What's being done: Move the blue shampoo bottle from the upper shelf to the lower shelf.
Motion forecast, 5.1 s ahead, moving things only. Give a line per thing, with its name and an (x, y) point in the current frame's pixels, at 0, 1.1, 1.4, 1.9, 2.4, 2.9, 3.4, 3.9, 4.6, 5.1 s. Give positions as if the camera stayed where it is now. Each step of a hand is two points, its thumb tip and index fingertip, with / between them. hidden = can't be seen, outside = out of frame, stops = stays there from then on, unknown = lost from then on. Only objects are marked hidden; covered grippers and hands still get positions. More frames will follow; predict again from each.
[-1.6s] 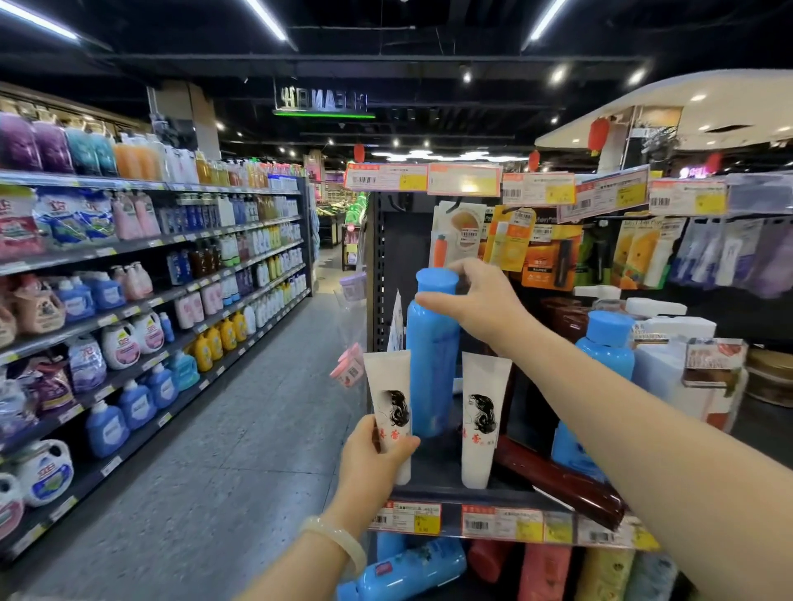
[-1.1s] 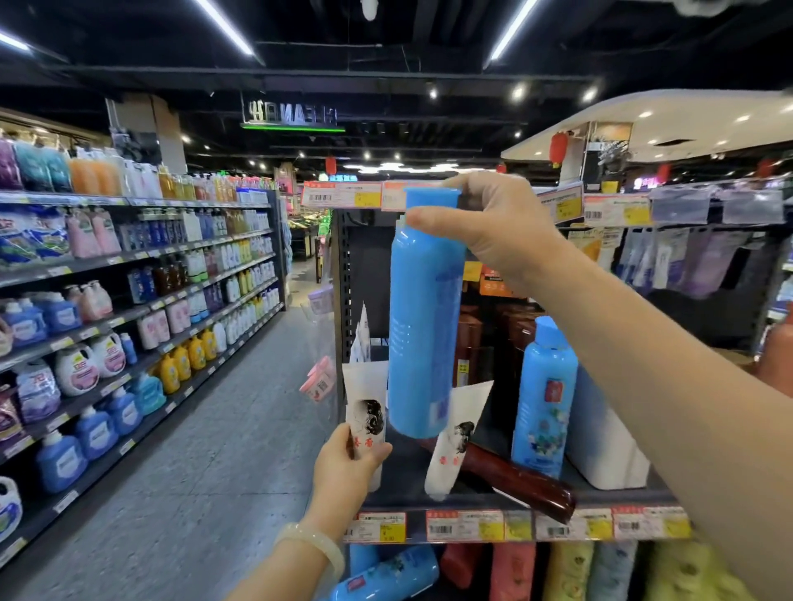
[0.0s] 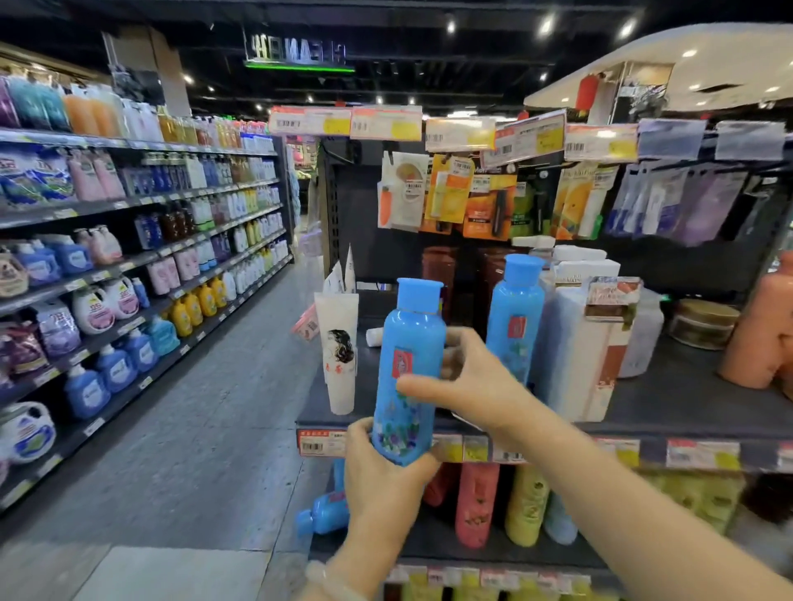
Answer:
blue shampoo bottle: (408, 372) (403, 528) (397, 497) (400, 499) (398, 498) (398, 498) (398, 498) (398, 498) (398, 498) (391, 495)
blue shampoo bottle: (327, 513) (327, 513) (327, 513) (327, 513) (347, 497) (304, 504) (276, 483) (321, 484) (336, 485) (337, 484)
left hand: (444, 452)/(390, 422) (421, 594)/(404, 543) (386, 543)/(387, 503) (352, 529)/(329, 488) (354, 524)/(337, 497) (300, 543)/(293, 505) (272, 511)/(287, 460) (346, 530)/(337, 488) (355, 526)/(333, 483) (359, 521)/(338, 497)
right hand: (396, 382)/(421, 340) (391, 529)/(408, 499) (390, 496)/(401, 472) (391, 511)/(407, 475) (394, 559)/(400, 548) (335, 549)/(347, 519) (297, 535)/(317, 490) (320, 516)/(351, 487) (379, 556)/(394, 545) (372, 529)/(399, 498)

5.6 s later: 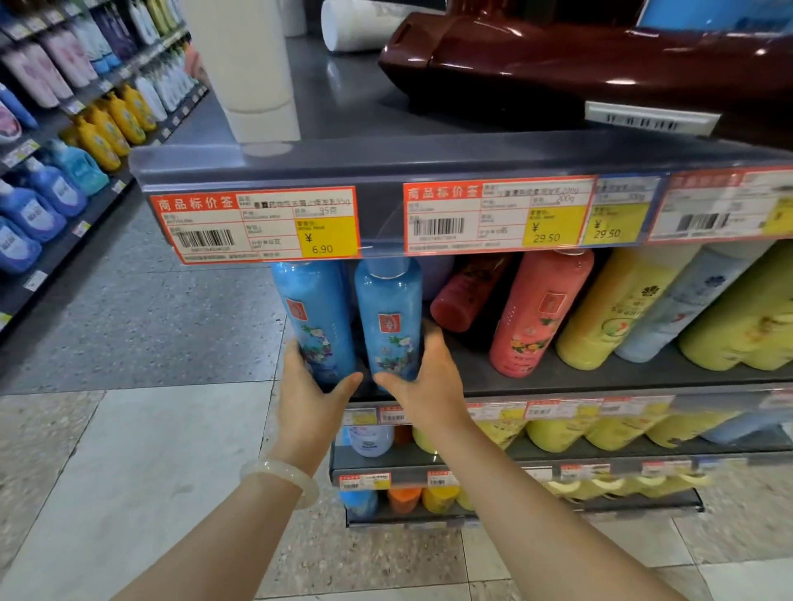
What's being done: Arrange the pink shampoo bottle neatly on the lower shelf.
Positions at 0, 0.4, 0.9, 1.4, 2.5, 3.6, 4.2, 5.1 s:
blue shampoo bottle: (390, 320) (388, 321) (388, 321) (388, 321) (388, 321) (396, 308) stops
pink shampoo bottle: (468, 292) (468, 292) (468, 292) (489, 293) (485, 322) (465, 307) (463, 307) (479, 304)
pink shampoo bottle: (539, 312) (539, 312) (548, 305) (556, 302) (559, 304) (559, 304) (569, 307) (577, 314)
left hand: (362, 371)/(324, 333) (411, 422)/(383, 385) (486, 354)/(459, 318) (494, 319)/(455, 313) (489, 388)/(449, 343) (422, 347)/(386, 344) (395, 380)/(349, 364) (437, 349)/(381, 326)
right hand: (374, 376)/(403, 331) (458, 376)/(476, 355) (507, 350)/(540, 333) (514, 350)/(546, 332) (463, 346)/(478, 319) (453, 358)/(471, 331) (521, 368)/(559, 340) (448, 367)/(479, 337)

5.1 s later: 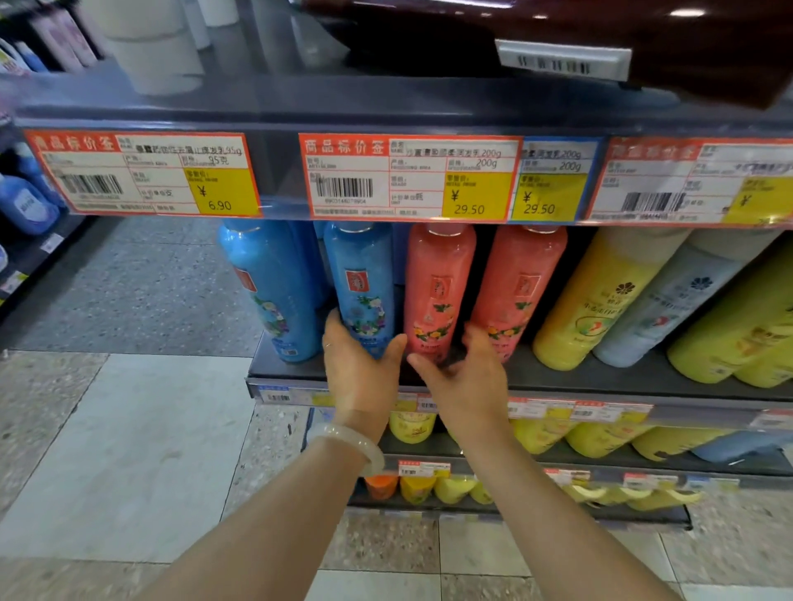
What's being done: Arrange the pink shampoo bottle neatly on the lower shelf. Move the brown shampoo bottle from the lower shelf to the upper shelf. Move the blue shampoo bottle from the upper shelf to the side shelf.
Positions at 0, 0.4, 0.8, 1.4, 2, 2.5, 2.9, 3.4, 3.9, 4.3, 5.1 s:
blue shampoo bottle: (362, 285) (352, 286) (353, 302) stops
pink shampoo bottle: (436, 289) (438, 289) (432, 308) stops
brown shampoo bottle: (558, 37) (558, 37) (558, 37) (558, 37) (558, 37) (475, 27) outside outside outside outside outside
left hand: (401, 335)/(347, 307) (384, 335)/(339, 312) (378, 359)/(353, 339) (372, 398)/(362, 387) (107, 34)/outside (488, 59)/(486, 94) outside/(480, 18) outside outside outside outside
right hand: (407, 354)/(447, 327) (418, 334)/(450, 326) (413, 360)/(422, 352) (401, 399)/(403, 396) unknown

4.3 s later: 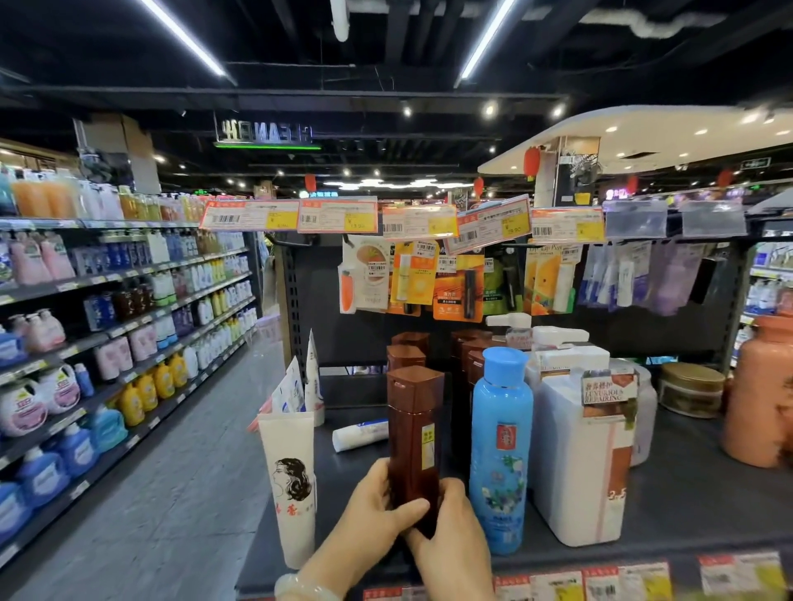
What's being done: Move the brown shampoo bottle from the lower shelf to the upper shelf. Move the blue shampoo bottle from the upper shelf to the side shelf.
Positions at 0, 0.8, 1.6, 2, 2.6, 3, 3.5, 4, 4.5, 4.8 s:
blue shampoo bottle: (501, 450) (496, 426) (485, 434) (510, 419) (535, 593) outside outside outside outside outside
left hand: (422, 510)/(418, 465) (449, 545)/(438, 511) (435, 570)/(427, 514) (580, 565)/(534, 475) outside outside outside outside outside outside
right hand: (400, 511)/(427, 477) (470, 478)/(512, 434) (474, 491)/(506, 448) (518, 537)/(547, 470) outside outside outside outside outside outside

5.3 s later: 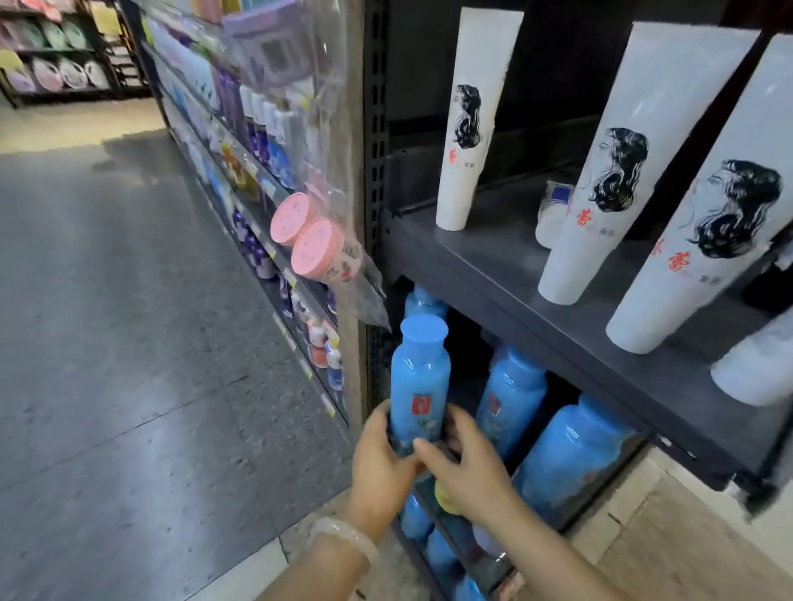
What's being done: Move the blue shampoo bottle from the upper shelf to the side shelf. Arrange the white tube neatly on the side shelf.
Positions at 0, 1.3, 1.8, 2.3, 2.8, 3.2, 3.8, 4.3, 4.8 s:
blue shampoo bottle: (567, 456) (567, 456) (567, 456) (567, 456) (561, 455) (560, 459) (560, 454) (497, 437) (497, 437)
blue shampoo bottle: (419, 390) (459, 369) (459, 367) (454, 375) stops
left hand: (440, 447)/(413, 405) (461, 417)/(444, 381) (464, 413)/(446, 379) (533, 515)/(523, 468) (540, 497)/(540, 450) (506, 455)/(483, 424) (515, 445)/(487, 406) (483, 429)/(463, 387) (543, 228)/(544, 202)
right hand: (409, 441)/(423, 402) (471, 434)/(522, 434) (486, 422)/(518, 428) (533, 509)/(571, 508) (526, 482)/(567, 469) (523, 483)/(572, 467) (516, 478)/(565, 460) (505, 505)/(522, 495) (457, 395)/(461, 375)

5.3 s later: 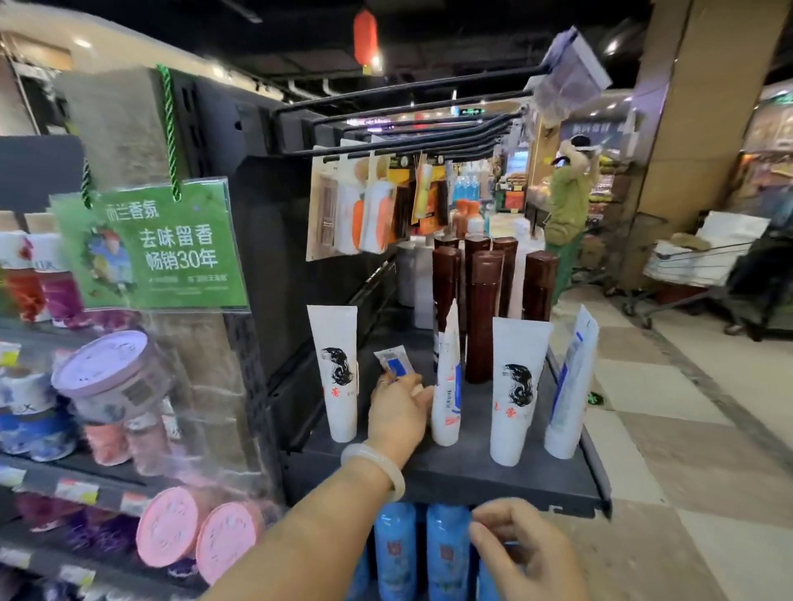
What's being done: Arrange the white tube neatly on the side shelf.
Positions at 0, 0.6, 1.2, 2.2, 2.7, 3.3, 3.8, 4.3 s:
left hand: (426, 389)/(421, 379) (410, 411)/(393, 381) (383, 418)/(392, 395) (405, 416)/(403, 404) (395, 422)/(397, 403) (358, 415)/(341, 385) (360, 417)/(332, 390) (358, 417)/(333, 392)
right hand: (462, 534)/(465, 534) (428, 474)/(432, 444) (407, 418)/(393, 414) (395, 433)/(396, 418) (433, 434)/(469, 387) (439, 432)/(466, 377) (435, 432)/(455, 383) (435, 427)/(475, 384)

